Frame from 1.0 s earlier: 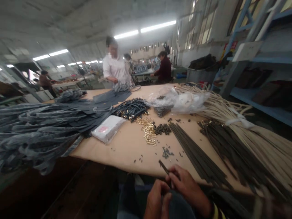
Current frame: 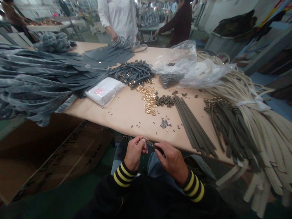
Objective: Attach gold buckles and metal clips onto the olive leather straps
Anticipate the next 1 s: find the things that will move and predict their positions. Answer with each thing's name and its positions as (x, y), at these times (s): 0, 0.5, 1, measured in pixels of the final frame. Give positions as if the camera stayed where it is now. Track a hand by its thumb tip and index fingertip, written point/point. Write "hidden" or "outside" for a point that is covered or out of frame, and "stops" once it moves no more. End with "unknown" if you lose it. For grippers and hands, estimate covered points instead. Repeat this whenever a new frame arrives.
olive leather strap: (156, 148) (154, 150) (157, 154)
right hand: (157, 150)/(153, 147) (156, 151)/(154, 157) (154, 151)/(155, 159)

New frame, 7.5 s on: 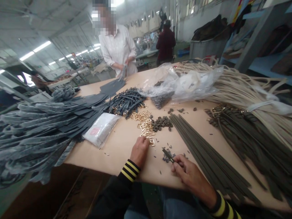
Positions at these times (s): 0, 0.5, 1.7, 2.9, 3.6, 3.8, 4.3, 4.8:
olive leather strap: (174, 162) hidden (170, 198) (177, 206) (176, 201) (177, 201) (177, 201) (178, 204)
gold buckle: hidden (144, 139) (165, 217) (161, 209) (163, 206) (165, 210) outside (167, 218)
left hand: (149, 144)/(151, 144) (145, 139)/(146, 143) (165, 215)/(160, 204) (160, 205)/(159, 201) (163, 206)/(159, 196) (164, 208)/(164, 206) (173, 218)/(169, 210) (166, 210)/(166, 206)

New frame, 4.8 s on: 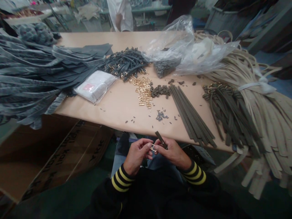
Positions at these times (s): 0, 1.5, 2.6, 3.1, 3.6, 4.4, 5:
olive leather strap: (163, 142) (162, 143) (158, 156) (155, 157) (152, 158) (153, 153) (154, 154)
gold buckle: (153, 148) (152, 153) (151, 154) (150, 157) (149, 159) (150, 152) (150, 153)
right hand: (154, 146)/(155, 149) (162, 143)/(160, 145) (161, 155)/(161, 160) unknown

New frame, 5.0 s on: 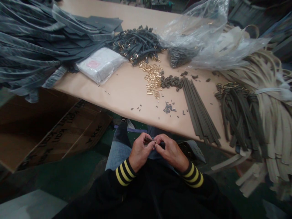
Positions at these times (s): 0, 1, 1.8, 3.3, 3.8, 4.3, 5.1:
olive leather strap: (157, 144) (158, 144) (158, 150) hidden hidden (148, 164) (155, 147)
gold buckle: (154, 142) (154, 143) (156, 150) hidden hidden hidden (149, 148)
left hand: (156, 142)/(152, 141) (154, 142)/(153, 143) (154, 149)/(155, 150) unknown

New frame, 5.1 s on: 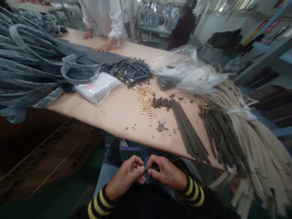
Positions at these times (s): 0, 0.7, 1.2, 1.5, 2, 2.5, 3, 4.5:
olive leather strap: (151, 169) (165, 141) (163, 142) (163, 142) (161, 145) (156, 131) (157, 133) (161, 137)
gold buckle: (146, 170) (147, 145) (144, 146) (145, 147) (144, 145) (143, 144) hidden hidden
olive keeper loop: hidden (153, 142) (150, 144) (151, 145) (149, 148) (146, 139) hidden hidden
olive keeper loop: hidden (168, 107) (164, 119) (164, 119) (164, 123) (172, 138) (152, 151) (149, 152)
left hand: (147, 167)/(143, 167) (149, 142)/(146, 148) (147, 143)/(145, 150) (147, 144)/(145, 150) (147, 147)/(145, 153) (142, 142)/(141, 147) (149, 149)/(147, 153) (146, 149)/(146, 156)
right hand: (149, 170)/(149, 170) (168, 108)/(167, 109) (164, 116)/(163, 116) (166, 116)/(163, 119) (166, 118)/(165, 119) (176, 137)/(170, 137) (155, 148)/(152, 147) (153, 152)/(149, 153)

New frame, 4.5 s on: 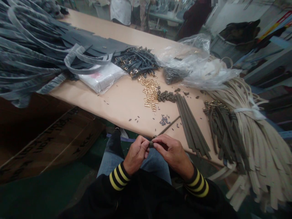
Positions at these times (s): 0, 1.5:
left hand: (149, 141)/(148, 147) (147, 143)/(149, 140)
right hand: (156, 144)/(151, 144) (153, 141)/(147, 136)

